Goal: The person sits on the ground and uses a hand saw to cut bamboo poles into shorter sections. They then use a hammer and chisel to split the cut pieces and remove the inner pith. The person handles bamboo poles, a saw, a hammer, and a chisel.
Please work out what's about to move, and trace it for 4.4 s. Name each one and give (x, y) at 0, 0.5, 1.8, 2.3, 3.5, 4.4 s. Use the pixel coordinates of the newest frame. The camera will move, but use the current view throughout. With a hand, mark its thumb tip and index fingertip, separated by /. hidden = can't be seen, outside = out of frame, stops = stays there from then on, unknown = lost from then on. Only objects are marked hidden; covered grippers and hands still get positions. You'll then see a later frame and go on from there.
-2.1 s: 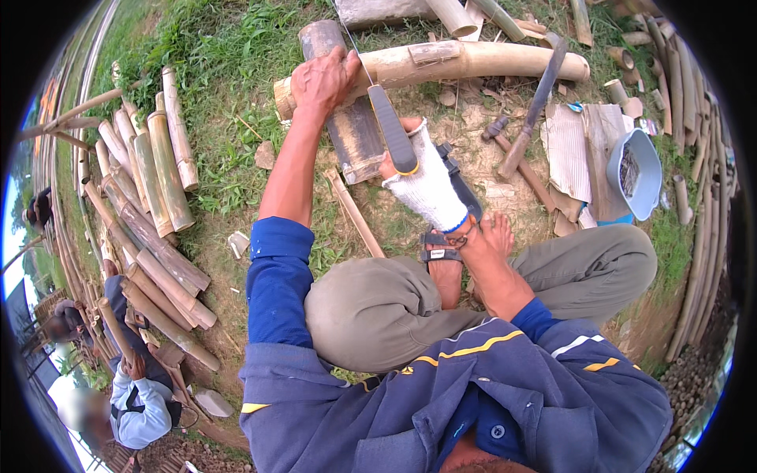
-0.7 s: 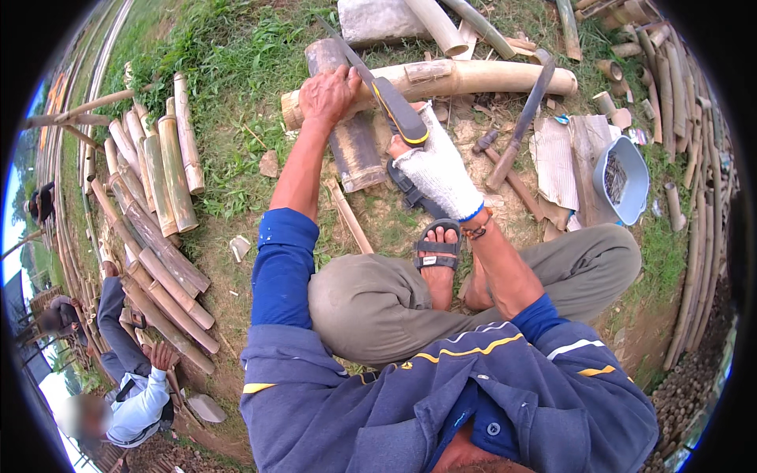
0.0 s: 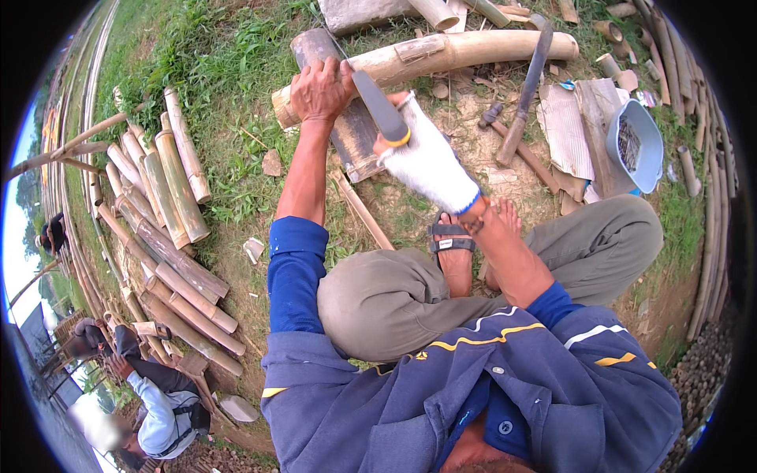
hand saw with black and yellow handle: (360, 80) (363, 52) (375, 64) (385, 81) (383, 84) (389, 81)
left hand: (343, 68)/(333, 71) (335, 60)/(330, 68) (338, 50)/(323, 61) (322, 75)/(320, 77) (347, 99)/(333, 71) (344, 96)/(334, 64)
right hand: (373, 154)/(376, 116) (369, 109)/(376, 85) (397, 125)/(402, 95) (406, 161)/(413, 123) (401, 154)/(400, 120) (410, 145)/(414, 110)

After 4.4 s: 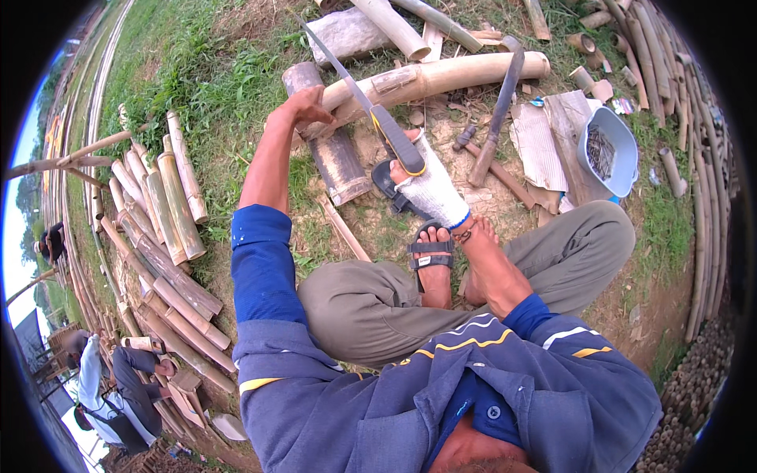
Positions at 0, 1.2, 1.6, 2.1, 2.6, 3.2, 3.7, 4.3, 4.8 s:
hand saw with black and yellow handle: (370, 109) (356, 91) (362, 98) (376, 120) (456, 128) (715, 269) (613, 272) (618, 268) (618, 268)
short pale bamboo piece: (330, 98) (330, 99) (325, 102) (333, 107) (323, 109) (312, 107) (309, 104) (311, 107) (324, 104)
left hand: (334, 122)/(327, 91) (328, 119)/(331, 93) (325, 109)/(323, 95) (338, 123)/(328, 103) (304, 95)/(310, 100) (299, 102)/(301, 108) (296, 103)/(304, 105) (319, 107)/(315, 120) (338, 113)/(323, 86)
right hand: (388, 167)/(392, 135) (365, 164)/(370, 132) (387, 154)/(387, 126) (404, 185)/(410, 151) (509, 196)/(510, 162) (686, 300)/(695, 291) (572, 286)/(588, 280) (609, 163)/(615, 151) (602, 157)/(606, 148)

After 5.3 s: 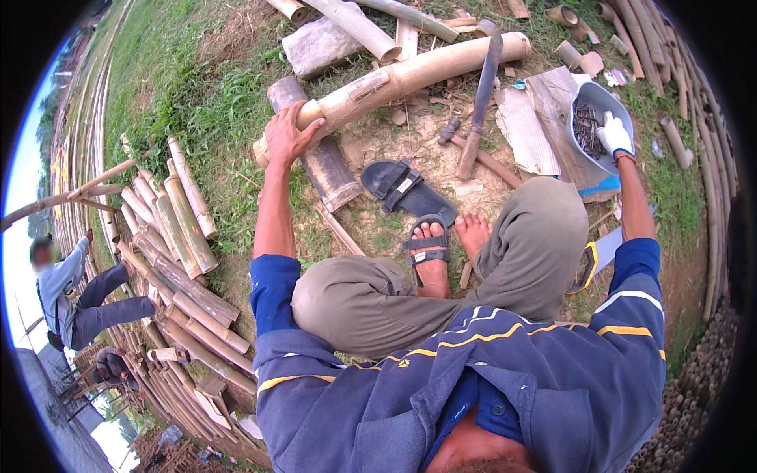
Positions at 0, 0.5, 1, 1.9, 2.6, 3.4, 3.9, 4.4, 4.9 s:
small metal nail: hidden hidden (609, 128) (335, 116) (315, 108) (311, 111) (320, 103) (321, 103) (312, 102)
left hand: (327, 121)/(306, 100) (322, 122)/(303, 101) (324, 122)/(305, 100) (359, 125)/(356, 119) (322, 113)/(319, 109) (314, 112)/(313, 107) (325, 104)/(321, 101) (325, 105)/(322, 100) (314, 103)/(312, 98)
right hand: (602, 127)/(605, 113) (601, 131)/(604, 127) (612, 134)/(607, 125) (429, 126)/(419, 109) (484, 153)/(482, 144) (493, 152)/(489, 140) (483, 153)/(479, 144) (486, 155)/(482, 143) (489, 162)/(493, 148)

